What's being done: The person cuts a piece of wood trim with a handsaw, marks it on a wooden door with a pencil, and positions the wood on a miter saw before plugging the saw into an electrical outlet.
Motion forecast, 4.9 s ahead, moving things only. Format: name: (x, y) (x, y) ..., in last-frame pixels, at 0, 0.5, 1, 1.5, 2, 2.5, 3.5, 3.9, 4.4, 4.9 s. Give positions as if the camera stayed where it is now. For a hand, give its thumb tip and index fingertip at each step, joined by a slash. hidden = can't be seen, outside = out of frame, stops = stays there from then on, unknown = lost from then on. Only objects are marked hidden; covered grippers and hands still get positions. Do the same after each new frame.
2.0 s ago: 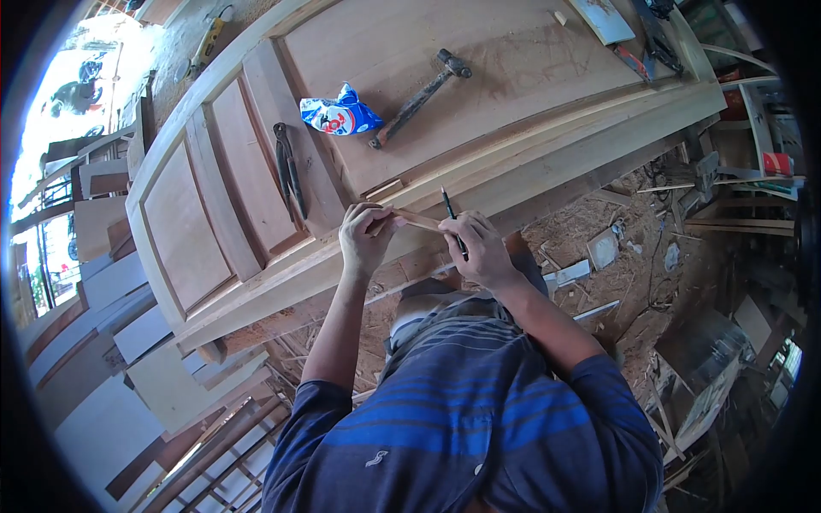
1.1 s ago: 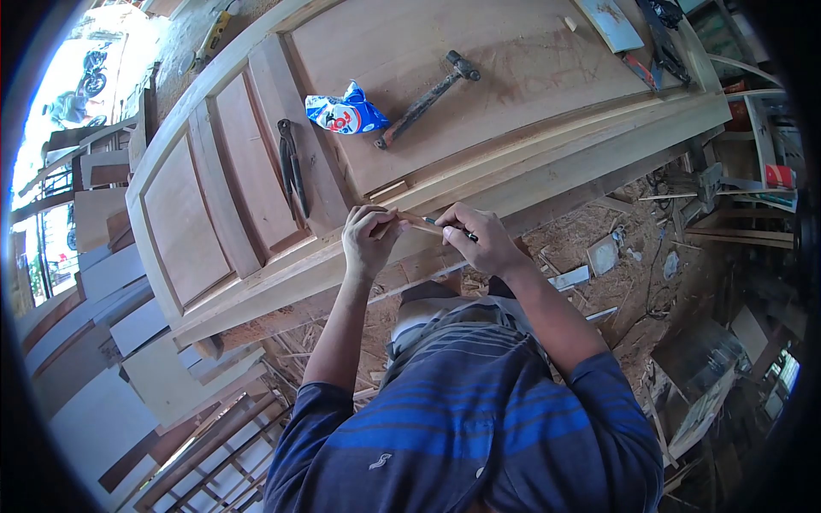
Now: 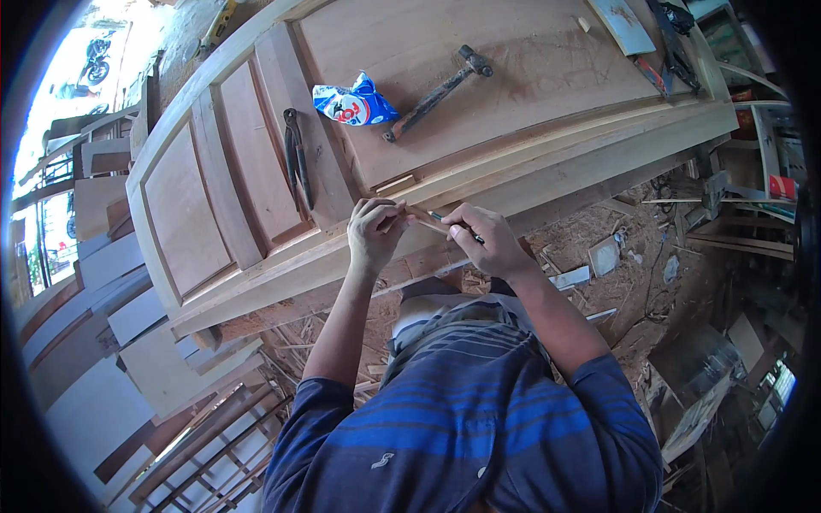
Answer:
short wood trim piece: (425, 218) (426, 218) (424, 216) (422, 215) (430, 221) (492, 103) (501, 115) stops
dark pencil: (457, 226) (458, 226) (448, 217) (439, 206) (457, 219) (519, 99) (554, 104) stops
long wood trim strip: (450, 196) (450, 196) (450, 196) (450, 196) (450, 196) (446, 205) (511, 267) (665, 323) (742, 337) (788, 248)
left hand: (411, 220)/(400, 209) (413, 220)/(399, 209) (416, 220)/(403, 206) (415, 220)/(403, 206) (416, 222)/(401, 204) (409, 221)/(398, 199) (435, 261)/(418, 262) (559, 322)/(537, 318) (678, 332)/(665, 335) (753, 252)/(747, 254)
right hand: (456, 228)/(451, 223) (457, 227)/(451, 223) (448, 217)/(440, 215) (440, 203)/(432, 207) (453, 236)/(457, 228) (499, 125)/(508, 104) (570, 200)/(578, 175) (659, 229)/(674, 205) (733, 261)/(738, 254) (771, 190)/(777, 179)

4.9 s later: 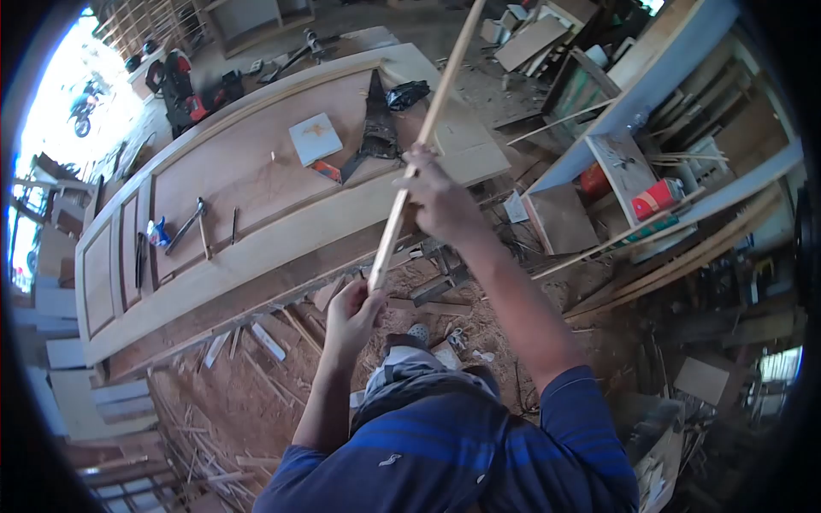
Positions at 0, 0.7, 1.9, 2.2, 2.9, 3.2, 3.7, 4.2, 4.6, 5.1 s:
long wood trim strip: (385, 250) (589, 166) (500, 32) (505, 13) outside outside outside outside outside outside
left hand: (378, 289)/(382, 296) (538, 218)/(525, 215) (497, 84)/(494, 89) (497, 59)/(491, 64) (413, 8)/(408, 12) outside outside outside outside (273, 0)/(275, 2)
right hand: (419, 200)/(399, 181) (540, 151)/(538, 131) (480, 61)/(471, 47) (475, 40)/(467, 28) (403, 0)/outside outside outside outside outside (255, 9)/(251, 9)

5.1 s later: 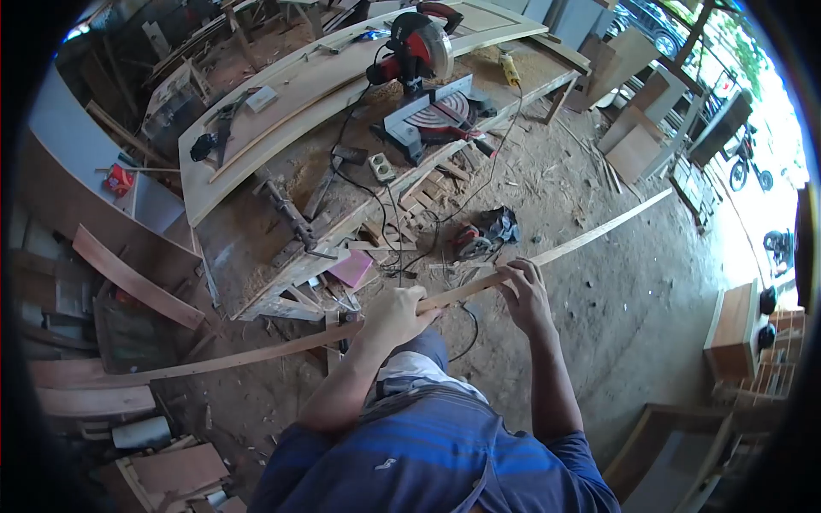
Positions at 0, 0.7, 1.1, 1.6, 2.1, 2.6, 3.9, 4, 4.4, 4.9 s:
long wood trim strip: (449, 296) (461, 164) (477, 142) (463, 138) (437, 126) (399, 137) (406, 116) (398, 122) (396, 125) (411, 114)
left hand: (439, 311)/(424, 305) (452, 175)/(436, 178) (454, 164)/(440, 166) (444, 157)/(431, 157) (423, 141)/(412, 144) (396, 145)/(387, 151) (401, 125)/(385, 130) (399, 125)/(383, 132) (399, 126)/(381, 133) (404, 123)/(379, 115)
right hand: (499, 287)/(501, 270) (493, 155)/(490, 141) (509, 149)/(512, 145) (475, 145)/(481, 146) (473, 135)/(478, 143) (472, 144)/(478, 150) (479, 141)/(482, 143) (479, 146)/(480, 146) (480, 146)/(483, 148) (470, 143)/(474, 149)

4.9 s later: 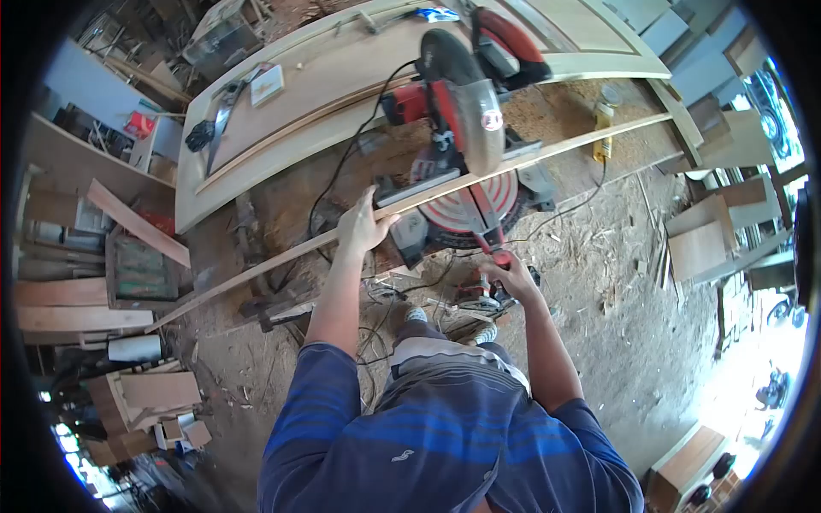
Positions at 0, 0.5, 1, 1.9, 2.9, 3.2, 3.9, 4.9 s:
red and black miter saw: (464, 126) (463, 132) (467, 137) (474, 139) (448, 140) (435, 146) (440, 140) (447, 142)
left hand: (400, 215)/(373, 187) (400, 224)/(370, 200) (398, 217)/(374, 198) (399, 218)/(376, 197) (401, 216)/(369, 195) (401, 220)/(370, 207) (402, 219)/(372, 210) (408, 215)/(373, 188)
right hand: (485, 266)/(492, 264) (494, 244)/(495, 263) (495, 252)/(491, 269) (469, 264)/(465, 277) (532, 231)/(532, 245) (539, 213)/(541, 227) (544, 204)/(554, 225) (545, 203)/(550, 222)

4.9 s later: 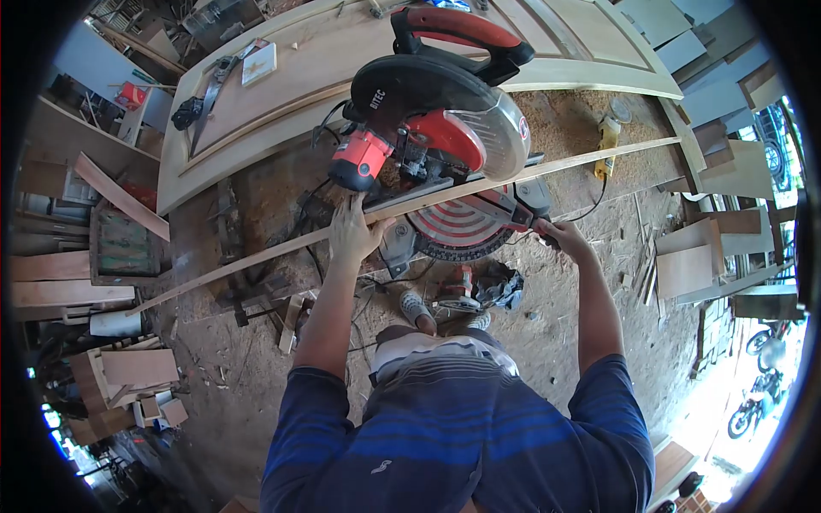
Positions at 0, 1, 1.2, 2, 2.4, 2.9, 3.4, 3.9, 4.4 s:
red and black miter saw: (444, 144) (453, 145) (468, 142) (473, 147) (475, 149) (479, 148) (479, 146) (478, 145) (473, 143)
right hand: (540, 220)/(542, 239) (526, 252)/(524, 266) (498, 274)/(491, 286) (485, 279)/(478, 291) (486, 277)/(477, 290) (488, 274)/(478, 292) (488, 274)/(477, 290) (488, 272)/(476, 289) (523, 261)/(527, 249)

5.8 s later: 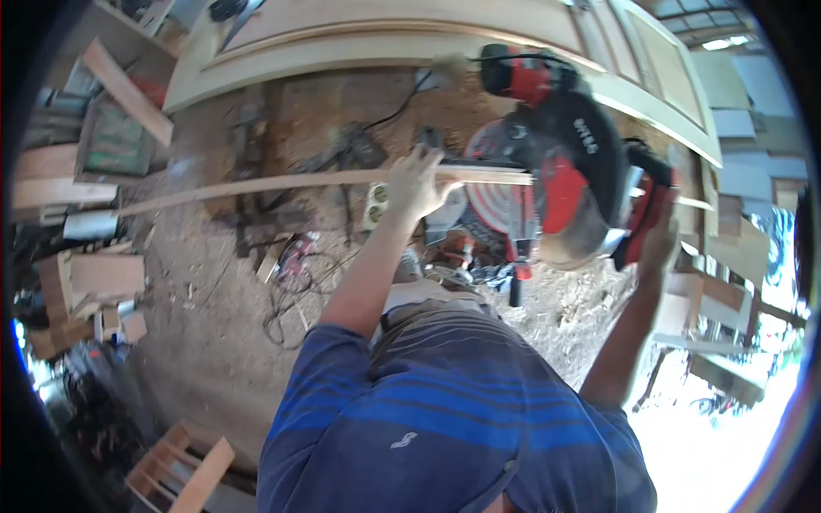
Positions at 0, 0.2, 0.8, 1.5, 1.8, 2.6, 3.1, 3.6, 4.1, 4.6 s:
long wood trim strip: (464, 174) (466, 175) (468, 173) (466, 172) (462, 175) (450, 164) stops
red and black miter saw: (564, 173) (558, 182) (565, 173) (562, 179) (566, 173) (560, 154) (550, 144) stops
black power cord: (346, 154) (346, 154) (346, 154) (346, 154) (346, 154) (334, 232) (341, 281) (322, 267) (299, 308) (326, 345)
left hand: (458, 183)/(439, 154) (459, 187)/(439, 155) (454, 183)/(436, 154) (461, 187)/(436, 153) (456, 185)/(434, 153) (341, 266)/(343, 273) (310, 303)/(323, 318) (369, 353)/(369, 338) (201, 319)/(216, 318) (280, 309)/(289, 315)
right hand: (670, 193)/(643, 190) (665, 220)/(632, 208) (681, 162)/(645, 162) (676, 170)/(646, 183) (685, 165)/(643, 171) (666, 132)/(672, 121) (447, 356)/(459, 335) (306, 340)/(320, 327) (378, 315)/(386, 307) (459, 364)/(463, 337)

